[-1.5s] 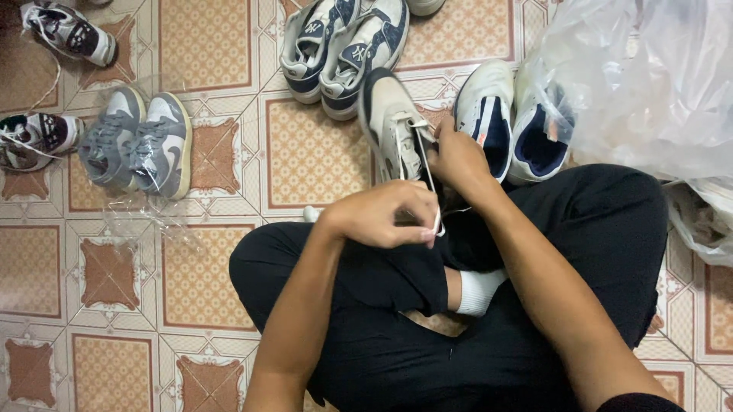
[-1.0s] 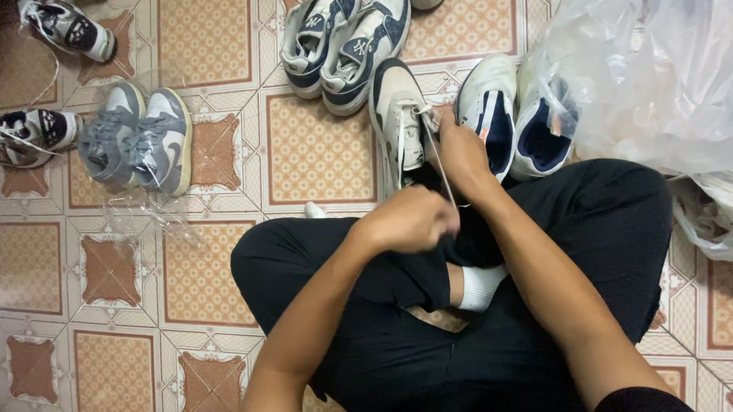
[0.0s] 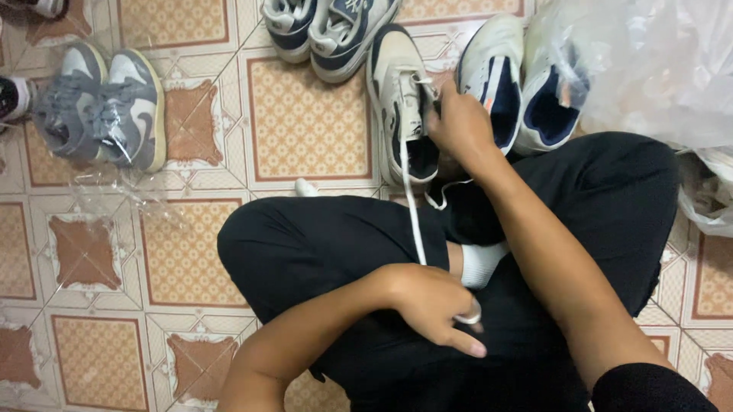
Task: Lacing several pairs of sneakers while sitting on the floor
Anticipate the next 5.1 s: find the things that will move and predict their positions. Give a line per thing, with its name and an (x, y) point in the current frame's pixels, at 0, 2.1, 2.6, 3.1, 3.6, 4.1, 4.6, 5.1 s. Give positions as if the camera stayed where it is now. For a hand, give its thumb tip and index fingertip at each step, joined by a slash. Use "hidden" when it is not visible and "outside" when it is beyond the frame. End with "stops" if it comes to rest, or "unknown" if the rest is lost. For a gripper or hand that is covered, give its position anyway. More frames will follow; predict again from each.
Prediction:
beige and black sneaker: (402, 103) (411, 115) (426, 141) (438, 142) (442, 188) (436, 157) (380, 121) (382, 117)
white shoelace: (416, 229) hidden hidden (634, 181) (659, 178) (553, 133) (596, 148) (570, 149)
left hand: (479, 351)/(467, 332) (364, 136)/(384, 107) (378, 157)/(403, 137) (391, 175)/(421, 144) (418, 196)/(442, 174) (412, 150)/(424, 134) (357, 125)/(359, 102) (360, 129)/(364, 106)

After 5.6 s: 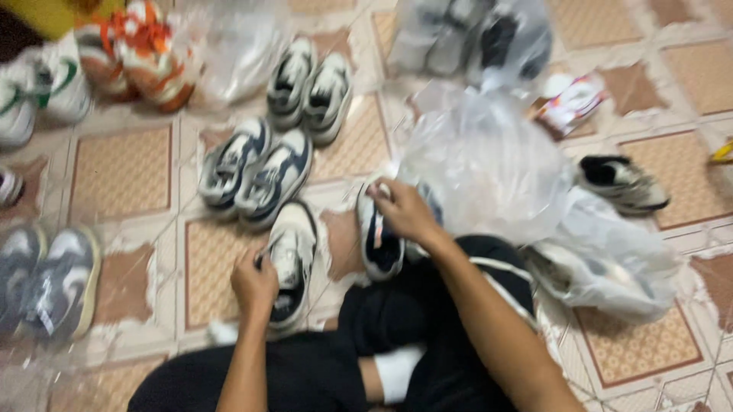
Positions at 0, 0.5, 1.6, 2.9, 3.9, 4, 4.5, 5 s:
white shoelace: (487, 265) (415, 294) (391, 270) (324, 288) (352, 284) (352, 286) (330, 279) (333, 280)
left hand: (264, 258)/(263, 248) (342, 295)/(334, 277) (379, 334)/(383, 356) (324, 273)/(323, 303) (353, 295)/(361, 308) (353, 295)/(361, 308) (330, 291)/(348, 297) (334, 289)/(349, 296)
right hand: (372, 190)/(369, 191) (290, 329)/(283, 321) (452, 196)/(420, 196) (324, 276)/(328, 302) (365, 258)/(352, 284) (362, 265)/(342, 287) (347, 311)/(337, 286) (332, 299)/(323, 279)

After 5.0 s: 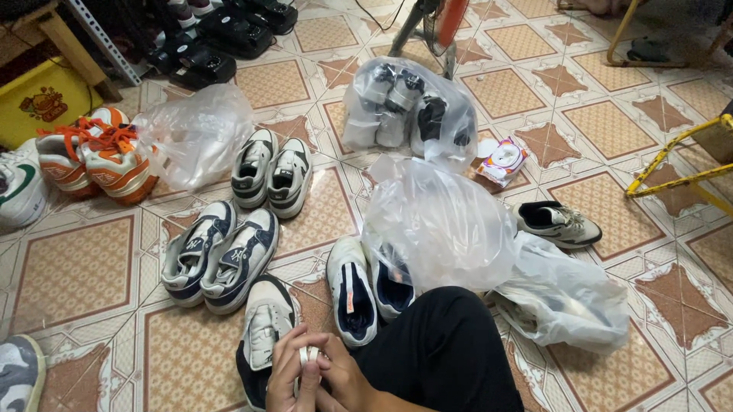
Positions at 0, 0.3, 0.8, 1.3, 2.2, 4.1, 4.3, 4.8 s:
white shoelace: (309, 355) (305, 356) (283, 349) (272, 366) (252, 367) (294, 358) (293, 357) (302, 364)
left hand: (310, 364)/(327, 369) (307, 364)/(324, 366) (278, 351)/(306, 365) (226, 348)/(248, 354) (189, 340)/(199, 351) unknown
right hand: (309, 375)/(298, 354) (309, 381)/(305, 375) (307, 387)/(290, 354) (303, 386)/(302, 394) (295, 388)/(294, 391) (308, 371)/(318, 373) (305, 367)/(306, 376) (313, 359)/(316, 378)

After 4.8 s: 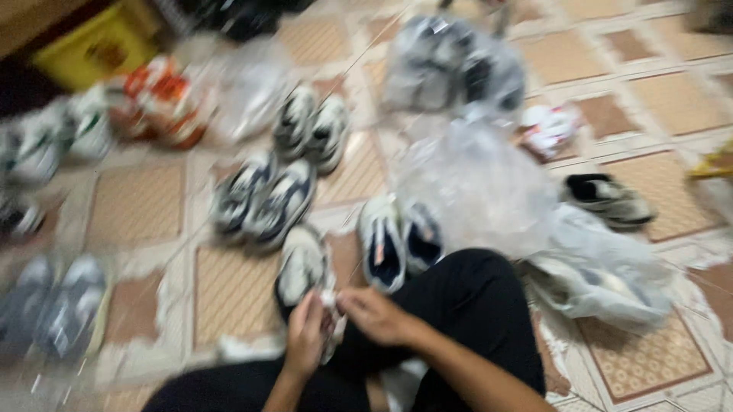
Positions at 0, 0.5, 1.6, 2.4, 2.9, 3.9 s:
white shoelace: (329, 303) (344, 286) (309, 311) (322, 341) (312, 321) (302, 291)
left hand: (319, 298)/(325, 305) (330, 290)/(340, 311) (283, 284)/(312, 291) (290, 282)/(306, 297) (296, 266)/(307, 284) (290, 260)/(284, 258)
right hand: (339, 300)/(341, 317) (357, 265)/(353, 292) (328, 306)/(325, 323) (325, 310)/(315, 332) (317, 320)/(323, 342) (303, 305)/(315, 310)

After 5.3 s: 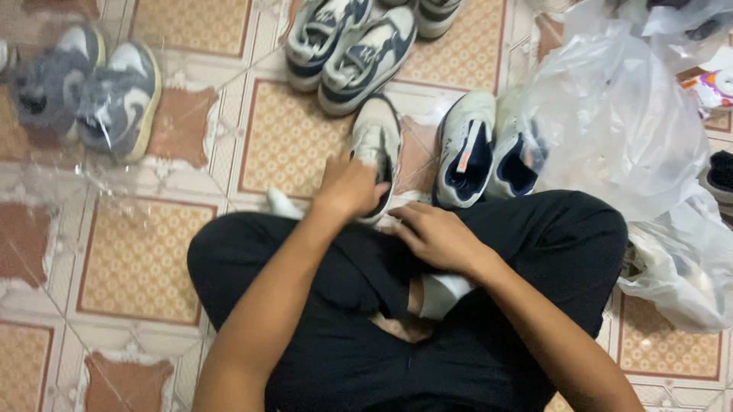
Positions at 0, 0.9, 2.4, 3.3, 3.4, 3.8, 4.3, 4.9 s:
beige and black sneaker: (373, 151) (400, 154) (531, 55) stops
beige and black sneaker: hidden outside outside outside outside (701, 57) (393, 124) (394, 129)
cream shoelace: hidden hidden hidden hidden hidden hidden (393, 113) (395, 132)
left hand: (391, 187)/(374, 175) (404, 180)/(374, 132) (483, 240)/(484, 210) (488, 261)/(484, 217) (484, 256)/(480, 219) (409, 168)/(413, 156) (385, 129)/(373, 116) (380, 150)/(386, 144)
right hand: (392, 226)/(389, 217) (442, 233)/(432, 215) (669, 185)/(677, 179) outside outside (592, 177)/(653, 162) (385, 205)/(386, 199) (409, 146)/(409, 127)

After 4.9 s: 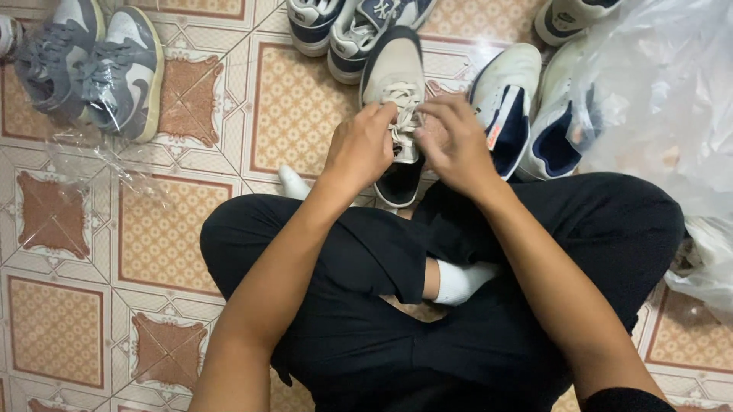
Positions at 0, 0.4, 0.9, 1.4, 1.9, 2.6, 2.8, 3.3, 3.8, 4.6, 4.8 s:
beige and black sneaker: (395, 117) (404, 131) (429, 136) (432, 134) (435, 123) (435, 123) (435, 123) (435, 123) (426, 128) stops
cream shoelace: (403, 111) (406, 123) (424, 125) (428, 118) (426, 119) (424, 106) (423, 104) (433, 113) (423, 112) stops
left hand: (385, 131)/(393, 125) (394, 137)/(402, 135) (411, 144)/(415, 132) (419, 135)/(418, 129) (392, 126)/(394, 128) (328, 120)/(315, 133) (318, 114)/(318, 126) (447, 172)/(442, 180) (419, 132)/(419, 124) (306, 51)/(296, 71) (325, 61)/(315, 68)
right hand: (417, 128)/(419, 107) (415, 141)/(413, 127) (432, 136)/(435, 137) (441, 109)/(440, 122) (451, 103)/(455, 119) (540, 78)/(539, 92) (553, 71)/(545, 86) (471, 99)/(462, 81) (436, 127)/(436, 102) (480, 90)/(489, 85) (507, 82)/(515, 81)

